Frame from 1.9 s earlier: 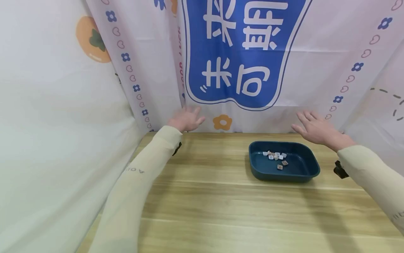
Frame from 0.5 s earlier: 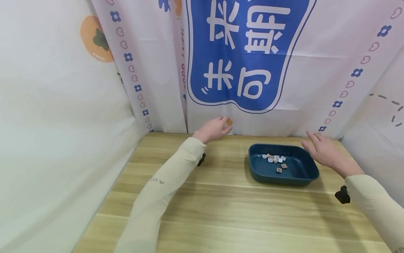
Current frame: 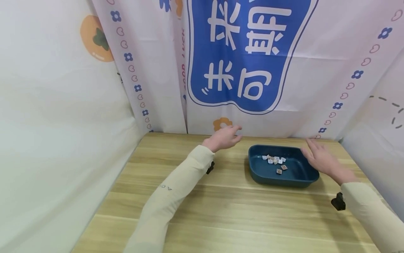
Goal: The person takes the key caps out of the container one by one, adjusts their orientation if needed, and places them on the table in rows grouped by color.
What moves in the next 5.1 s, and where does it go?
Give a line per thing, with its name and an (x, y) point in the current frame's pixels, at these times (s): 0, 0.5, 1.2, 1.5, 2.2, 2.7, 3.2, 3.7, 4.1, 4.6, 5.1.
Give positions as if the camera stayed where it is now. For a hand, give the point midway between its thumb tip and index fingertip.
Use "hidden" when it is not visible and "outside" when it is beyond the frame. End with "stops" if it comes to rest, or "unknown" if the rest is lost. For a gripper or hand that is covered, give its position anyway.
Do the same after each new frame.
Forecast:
small beige key cap: (279, 171) (279, 171) (279, 171) (279, 171) (279, 171) hidden hidden hidden (280, 162) (271, 154) (257, 157)
left hand: (237, 132) (243, 139) (262, 150) (268, 155) (275, 163) (276, 168) (274, 171) (276, 169) (276, 162) (267, 156) (253, 158)
right hand: (297, 143) (299, 149) (299, 153) stops

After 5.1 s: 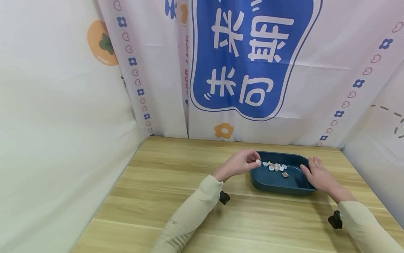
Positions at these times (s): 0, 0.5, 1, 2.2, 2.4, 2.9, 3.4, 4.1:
small beige key cap: (258, 162) (253, 167) (243, 168) (228, 178) (227, 181) (224, 185) stops
left hand: (254, 163) (249, 168) (240, 170) (222, 179) (221, 182) (219, 185) (219, 186) (228, 175)

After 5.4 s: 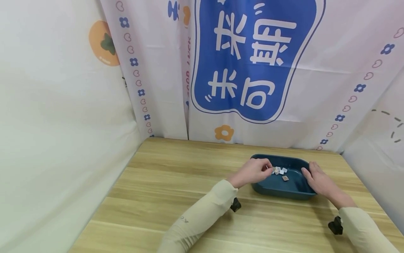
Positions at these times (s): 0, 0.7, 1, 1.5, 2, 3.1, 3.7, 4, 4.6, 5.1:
small beige key cap: (285, 178) (285, 178) (285, 178) (285, 178) hidden hidden (283, 170) (279, 166) (264, 165) (248, 168)
left hand: (267, 171) (275, 174) (275, 177) (280, 178) (284, 177) (283, 175) (277, 170) (274, 167) (260, 165) (243, 168)

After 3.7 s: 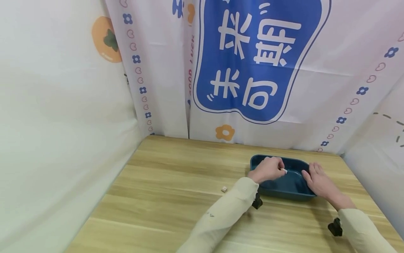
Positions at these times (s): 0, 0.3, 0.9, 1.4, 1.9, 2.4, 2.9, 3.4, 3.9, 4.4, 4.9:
small beige key cap: (285, 171) (281, 167) (266, 165) (249, 168) (234, 173) (220, 179) (214, 183) (213, 186) stops
left hand: (278, 171) (276, 168) (262, 165) (244, 168) (229, 173) (215, 179) (209, 184) (207, 186) (207, 186) (212, 180) (223, 174)

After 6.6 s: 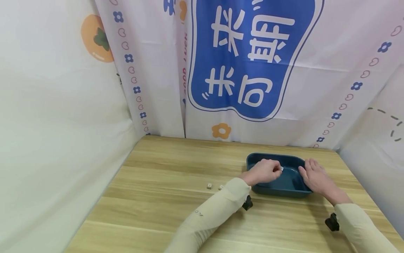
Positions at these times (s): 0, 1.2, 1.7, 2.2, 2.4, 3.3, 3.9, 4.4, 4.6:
small beige key cap: hidden hidden hidden hidden hidden hidden (275, 164) (268, 161) (265, 161)
left hand: (276, 172) (270, 172) (269, 172) (270, 171) (270, 170) (267, 167) (270, 165) (264, 162) (260, 163)

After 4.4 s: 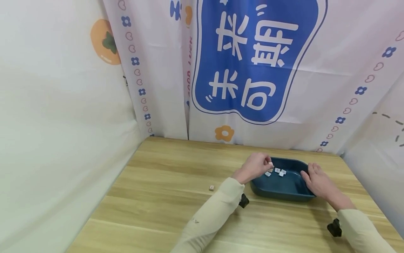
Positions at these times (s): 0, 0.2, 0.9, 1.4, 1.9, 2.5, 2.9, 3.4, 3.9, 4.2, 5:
small beige key cap: (271, 164) (267, 163) (250, 164) (235, 165) (225, 172) (209, 178) (203, 183) (202, 185) (202, 187) (202, 187) hidden
left hand: (267, 165) (263, 165) (245, 165) (231, 168) (220, 174) (204, 180) (199, 184) (198, 186) (200, 182) (207, 179) (229, 173)

